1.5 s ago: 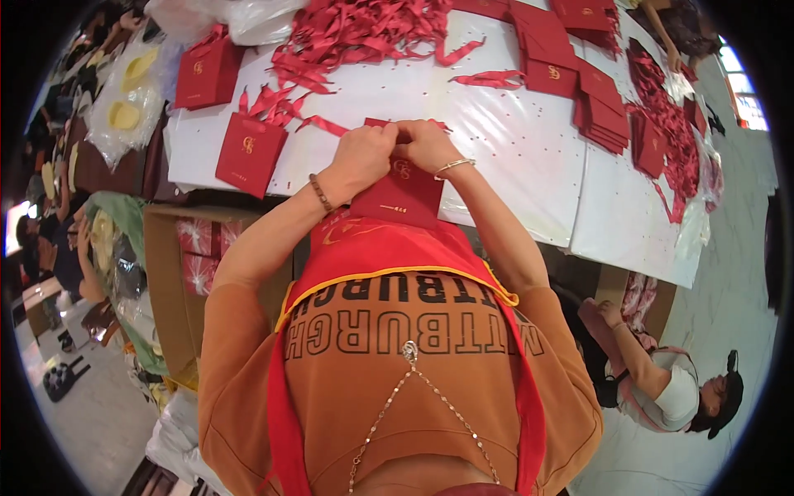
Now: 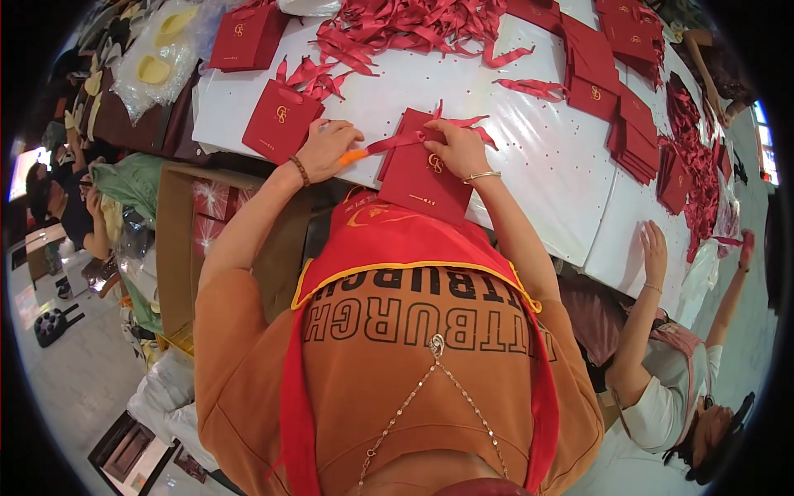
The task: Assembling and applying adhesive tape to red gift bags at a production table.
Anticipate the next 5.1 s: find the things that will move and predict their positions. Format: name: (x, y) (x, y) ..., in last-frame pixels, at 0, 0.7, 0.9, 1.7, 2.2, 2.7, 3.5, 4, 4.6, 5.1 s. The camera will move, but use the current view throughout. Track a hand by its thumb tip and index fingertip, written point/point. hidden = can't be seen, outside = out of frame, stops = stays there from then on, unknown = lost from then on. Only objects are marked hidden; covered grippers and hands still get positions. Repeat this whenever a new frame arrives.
red satin ribbon handle: (392, 143) (374, 137) (366, 139) (409, 115) (358, 127) (371, 141) (374, 138) stops
left hand: (358, 151)/(357, 143) (274, 123)/(283, 116) (320, 121)/(321, 115) (407, 125)/(403, 121) (421, 120)/(425, 110) (433, 143)/(435, 139) (438, 138)/(440, 134) (442, 140)/(444, 135) stops
right hand: (427, 144)/(430, 128) (428, 145)/(430, 128) (428, 143)/(430, 128) (423, 146)/(429, 127) (448, 149)/(455, 136) stops

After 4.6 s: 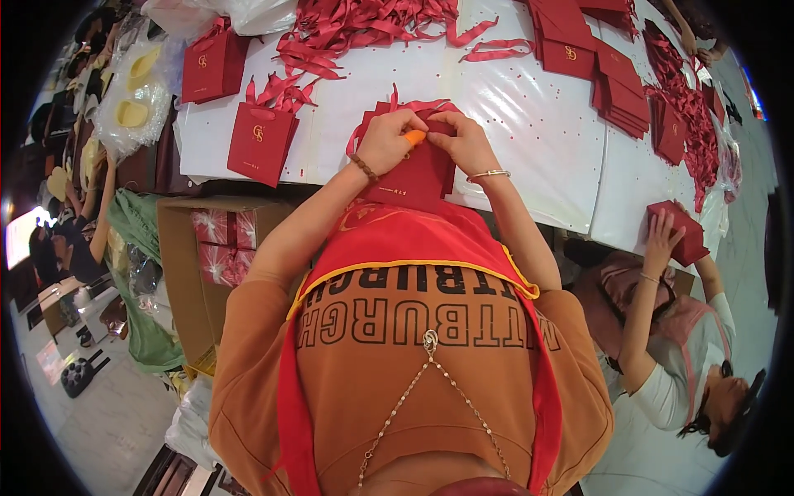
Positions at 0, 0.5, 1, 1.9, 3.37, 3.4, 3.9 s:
red paper gift bag with gold logo: (413, 165) (414, 167) (412, 167) (407, 171) (385, 160) (383, 160) (387, 144)
red satin ribbon handle: (355, 136) (355, 137) (357, 136) hidden (373, 161) (370, 162) (391, 74)
left hand: (418, 134)/(421, 130) (421, 130)/(422, 125) (419, 135)/(420, 122) (416, 130)/(413, 122) (415, 91)/(408, 95) (413, 85)/(405, 87) (364, 111)/(363, 101)
right hand: (432, 136)/(433, 120) (431, 136)/(433, 119) (432, 138)/(435, 124) (431, 145)/(427, 130) (410, 148)/(418, 111) (408, 150)/(416, 111) (416, 126)/(429, 106)

